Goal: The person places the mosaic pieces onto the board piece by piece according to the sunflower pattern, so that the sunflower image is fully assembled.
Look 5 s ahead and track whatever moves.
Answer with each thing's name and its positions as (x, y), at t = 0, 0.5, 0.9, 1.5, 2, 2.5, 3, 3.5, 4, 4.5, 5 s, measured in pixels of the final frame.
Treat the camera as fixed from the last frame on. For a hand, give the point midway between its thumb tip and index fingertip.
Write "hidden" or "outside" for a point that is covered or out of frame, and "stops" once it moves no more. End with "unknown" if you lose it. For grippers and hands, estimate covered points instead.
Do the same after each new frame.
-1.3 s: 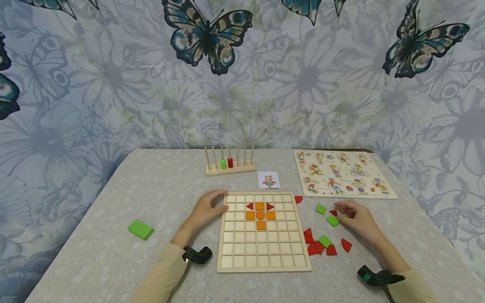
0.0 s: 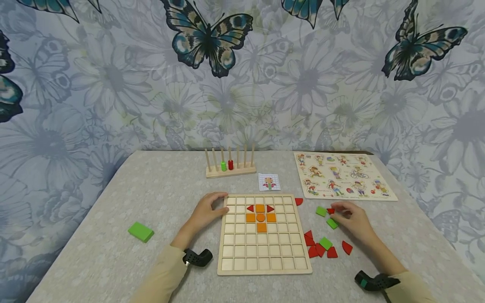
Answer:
red triangle tile: (330, 211) (286, 219) (272, 226) stops
red triangle tile: (309, 235) (309, 235) (309, 235) (309, 235) (309, 235) (307, 232) (309, 229) (303, 226) (258, 225) (252, 226) (251, 226)
right hand: (323, 210) (279, 219) (262, 226) (261, 226) (287, 214) (300, 227) (300, 227) (295, 224) (250, 226) (244, 226) (244, 226)

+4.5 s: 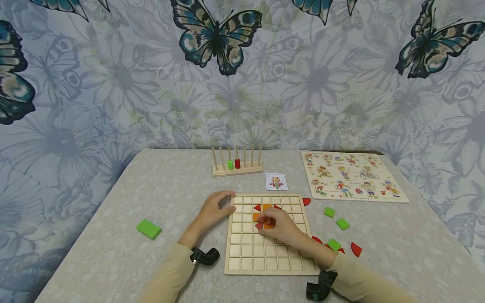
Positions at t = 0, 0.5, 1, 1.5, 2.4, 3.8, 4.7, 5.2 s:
green square tile: (330, 212) (330, 212) (330, 212) (330, 212) (329, 211) (269, 238) stops
right hand: (251, 227) (251, 227) (253, 225) (286, 214) (321, 208) (259, 236) (263, 234) (301, 221)

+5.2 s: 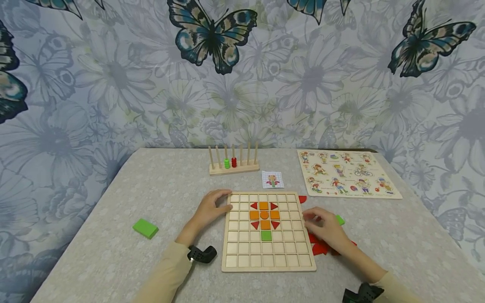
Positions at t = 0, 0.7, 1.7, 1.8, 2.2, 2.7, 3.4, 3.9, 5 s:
green square tile: (339, 220) (338, 220) (293, 229) (283, 236) (267, 247) stops
green square tile: (330, 241) (330, 241) (330, 241) (330, 241) (330, 241) (330, 241) (329, 241) (329, 241) (309, 239)
right hand: (297, 219) (328, 216) (284, 229) (273, 234) (258, 246) (258, 247) (288, 233) (316, 231) (297, 235)

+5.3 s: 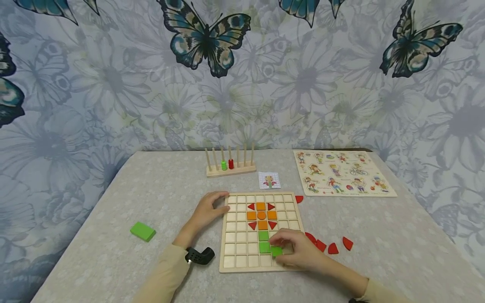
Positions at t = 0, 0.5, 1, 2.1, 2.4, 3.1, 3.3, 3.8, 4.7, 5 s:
green square tile: (277, 251) (266, 258) stops
red quarter-circle tile: (310, 237) (310, 237) (310, 237) (309, 236) (311, 228) (306, 228) (294, 232) (275, 235) stops
right hand: (265, 251) (254, 259) (255, 261) (300, 231) (305, 225) (297, 226) (285, 230) (266, 234) (298, 226) (301, 239)

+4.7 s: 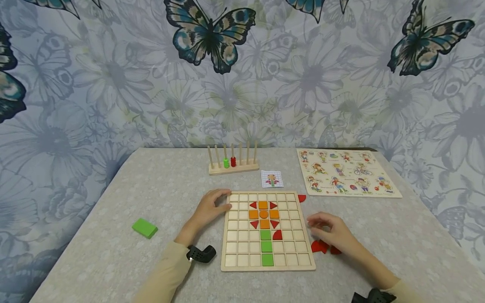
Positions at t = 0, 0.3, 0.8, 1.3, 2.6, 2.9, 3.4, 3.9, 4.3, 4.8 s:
red quarter-circle tile: (316, 247) (316, 247) (318, 233) (316, 231) (288, 236) stops
red quarter-circle tile: (302, 198) (302, 198) (302, 198) (302, 198) (302, 199) (302, 199) (307, 202) (280, 245) stops
right hand: (301, 225) (304, 239) (306, 231) (303, 228) (295, 202) (295, 196) (295, 199) (266, 241) stops

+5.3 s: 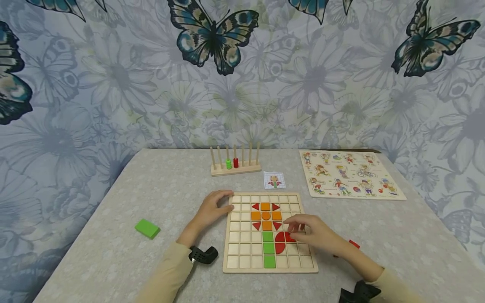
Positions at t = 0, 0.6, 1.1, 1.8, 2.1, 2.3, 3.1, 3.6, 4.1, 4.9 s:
red quarter-circle tile: (330, 243) (330, 243) (324, 237) (286, 230) (255, 233) (247, 236) stops
red quarter-circle tile: (339, 252) (339, 252) (339, 252) (339, 252) (339, 252) (339, 252) (339, 252) (338, 253) (338, 254) (323, 239)
right hand: (280, 230) (319, 238) (315, 233) (278, 228) (247, 233) (239, 234) (240, 235) (292, 231) (328, 248) (311, 236)

